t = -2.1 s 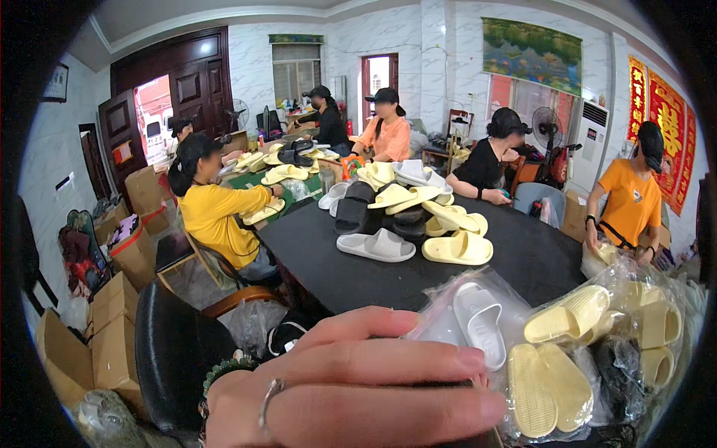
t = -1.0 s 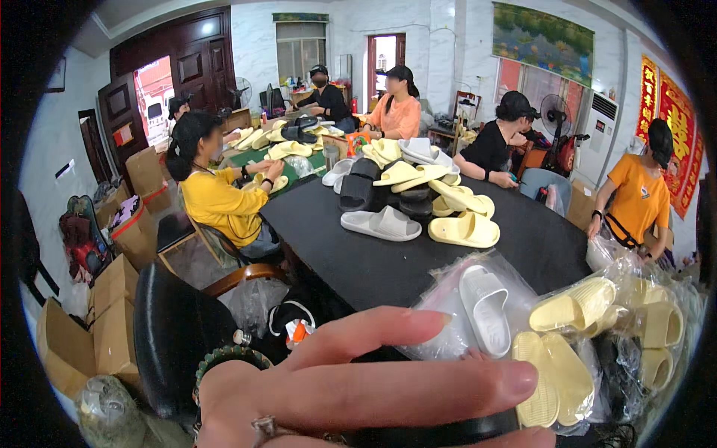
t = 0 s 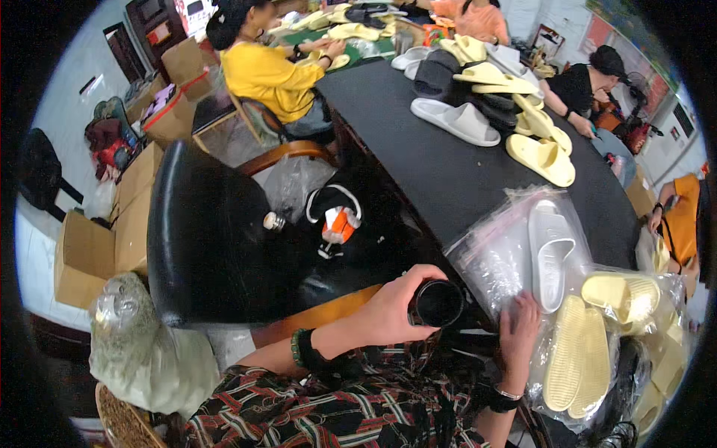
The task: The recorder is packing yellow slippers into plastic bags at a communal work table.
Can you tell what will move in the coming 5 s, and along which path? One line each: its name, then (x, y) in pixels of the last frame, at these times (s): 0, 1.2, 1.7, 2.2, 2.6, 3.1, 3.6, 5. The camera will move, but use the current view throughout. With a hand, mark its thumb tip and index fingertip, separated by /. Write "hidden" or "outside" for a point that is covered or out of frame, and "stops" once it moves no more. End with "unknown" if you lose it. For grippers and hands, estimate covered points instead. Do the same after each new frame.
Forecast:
black thermos cup lid: (437, 302) (368, 314) (368, 319) (375, 305) (383, 250) (364, 264) (362, 262) (382, 280)
black thermos bottle: (278, 224) (278, 224) (278, 229) (279, 218) (334, 243) (355, 270) stops
left hand: (435, 332)/(444, 277) (299, 236)/(293, 241) (295, 232)/(276, 241) (299, 225)/(275, 220) (354, 269)/(340, 232) (366, 291)/(361, 253) (358, 287)/(350, 249) (373, 301)/(376, 263)
right hand: (506, 315)/(518, 299) (366, 329)/(369, 294) (365, 335)/(368, 303) (370, 322)/(378, 288) (383, 273)/(390, 225) (358, 274)/(379, 249) (360, 282)/(368, 240) (387, 302)/(400, 270)

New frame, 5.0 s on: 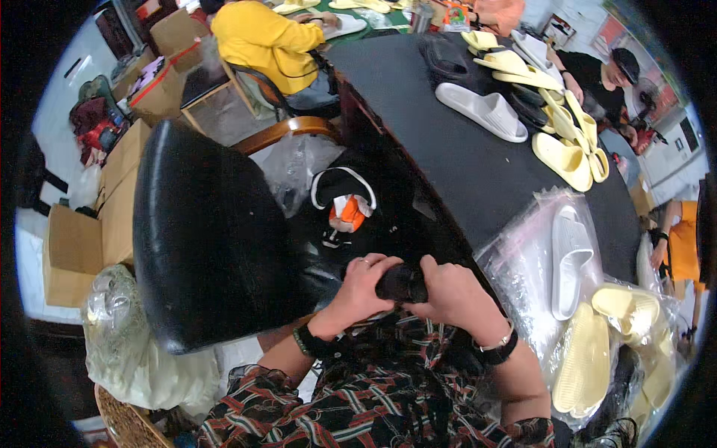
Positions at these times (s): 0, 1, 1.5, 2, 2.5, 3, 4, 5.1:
black thermos cup lid: (408, 283) (420, 254) (397, 241) hidden hidden hidden hidden hidden
black thermos bottle: (388, 283) (381, 236) (366, 220) hidden hidden hidden hidden hidden
black bag with white trim: (347, 207) (350, 208) (349, 201) (355, 184) (342, 188) (333, 195) (341, 206) (314, 213)
left hand: (393, 302)/(398, 261) (330, 185)/(310, 184) (321, 171)/(323, 169) (334, 125)/(337, 122) (303, 118)/(305, 117) (291, 118)/(293, 114) (286, 108)/(284, 106) (259, 143)/(257, 141)
right hand: (413, 307)/(428, 274) (409, 270)/(430, 234) (386, 257)/(404, 222) (372, 192)/(365, 176) (331, 202)/(310, 179) (320, 209)/(316, 202) (395, 237)/(395, 239) (407, 252)/(404, 212)

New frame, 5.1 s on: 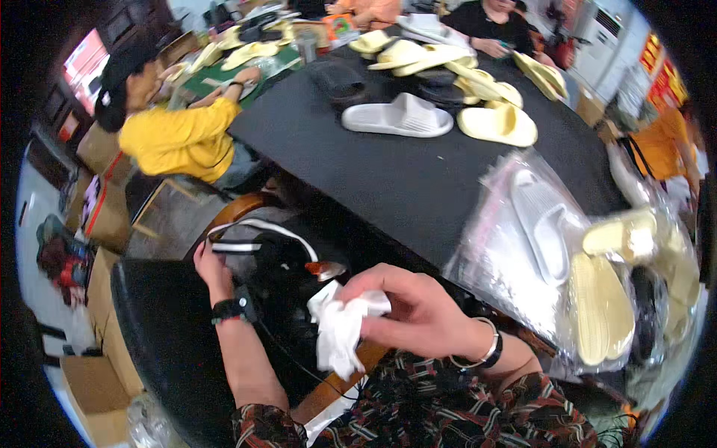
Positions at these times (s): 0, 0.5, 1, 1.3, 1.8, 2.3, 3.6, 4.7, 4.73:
black bag with white trim: (286, 280) (295, 268) (300, 273) (291, 267) (267, 291) (281, 294) (312, 317) stops
white tissue: (342, 323) (409, 383) (483, 436) outside hidden hidden (470, 363) (461, 313) (425, 300)
left hand: (207, 239)/(205, 237) (224, 249)/(229, 251) (278, 271)/(259, 271) (250, 275)/(249, 269) (230, 296)/(213, 295) (235, 284)/(201, 272) (469, 364)/(468, 356) (444, 330)/(456, 313) (411, 321)/(418, 306)
right hand: (357, 332)/(337, 297) outside outside outside outside outside/(564, 443) (477, 379)/(482, 356) (501, 365)/(503, 350) (500, 365)/(502, 350)

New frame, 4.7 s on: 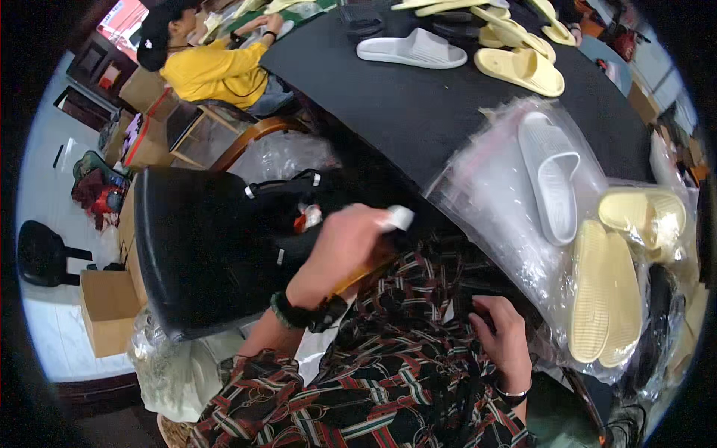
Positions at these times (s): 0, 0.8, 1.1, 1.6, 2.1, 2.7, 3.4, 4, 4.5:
white slipper: (550, 176) (550, 176) (550, 176) (534, 172) (509, 165) (446, 100) (387, 83) stops
pair of yellow slippers: (605, 293) (605, 293) (605, 293) (596, 293) (602, 287) (635, 222) (695, 185) hidden (605, 224)
clear plastic bag: (605, 298) (605, 298) (605, 298) (589, 295) (590, 288) (623, 221) (671, 172) (686, 205) (553, 206)
left hand: (378, 239)/(387, 224) (429, 194)/(433, 173) (534, 174)/(549, 138) (531, 152)/(538, 121) (499, 141)/(499, 106) (418, 75)/(395, 50) (466, 136)/(471, 68) (518, 223)/(540, 219) (507, 254)/(524, 240)
right hand: (473, 320)/(478, 302) (555, 327)/(569, 316) (586, 349)/(623, 341) (587, 347)/(625, 353) (621, 337)/(626, 324) (651, 276)/(650, 263) (694, 265)/(702, 246) unknown

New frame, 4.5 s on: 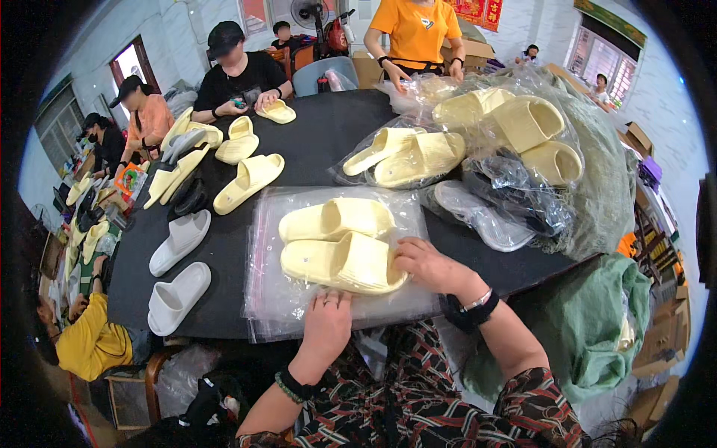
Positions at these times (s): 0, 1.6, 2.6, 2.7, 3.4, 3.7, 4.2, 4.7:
clear plastic bag: (343, 248) (346, 258) (348, 262) (347, 262) (337, 269) (333, 267) (331, 257) (342, 257)
left hand: (345, 311)/(346, 291) (258, 256)/(271, 263) (262, 228)/(272, 236) (260, 228)/(271, 235) (239, 215)/(257, 223) (244, 213)/(252, 235) (245, 221)/(250, 235) (256, 225)/(262, 229)
right hand: (414, 271)/(399, 263) (426, 278)/(438, 237) (435, 289)/(438, 259) (436, 290)/(438, 262) (433, 301)/(422, 296) (413, 231)/(413, 221) (385, 195)/(388, 183) (388, 232)/(399, 172)

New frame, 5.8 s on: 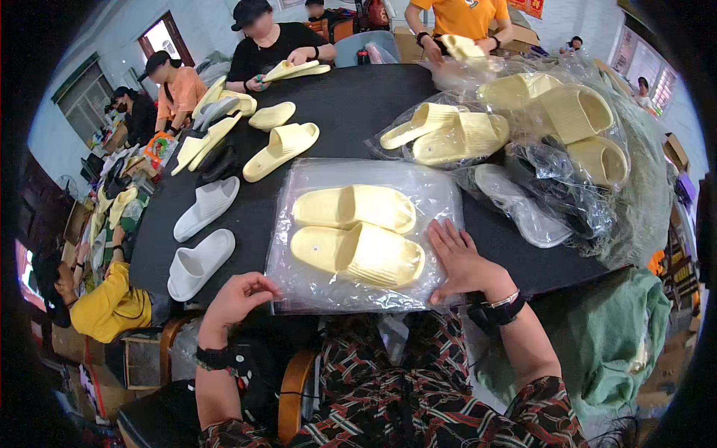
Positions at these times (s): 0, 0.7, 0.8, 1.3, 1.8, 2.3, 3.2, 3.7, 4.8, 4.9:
pair of yellow slippers: (356, 236) (356, 236) (356, 236) (356, 236) (362, 228) (257, 236) (235, 129) (380, 251) (351, 195) (316, 197)
clear plastic bag: (361, 246) (369, 233) stops
left hand: (270, 294)/(274, 289) (278, 196)/(285, 184) (281, 197)/(289, 186) (302, 242)/(307, 219) (360, 237)/(370, 215) (241, 231)/(244, 218) (175, 159)/(167, 122) (379, 240)/(365, 239) (343, 183)/(329, 188) (308, 183)/(296, 190)
right hand: (435, 305)/(433, 229) (445, 207)/(452, 178) (445, 208)/(450, 180) (433, 298)/(428, 221) (430, 299)/(429, 220) (430, 293)/(433, 218) (390, 319)/(387, 256) (413, 324)/(424, 262) stops

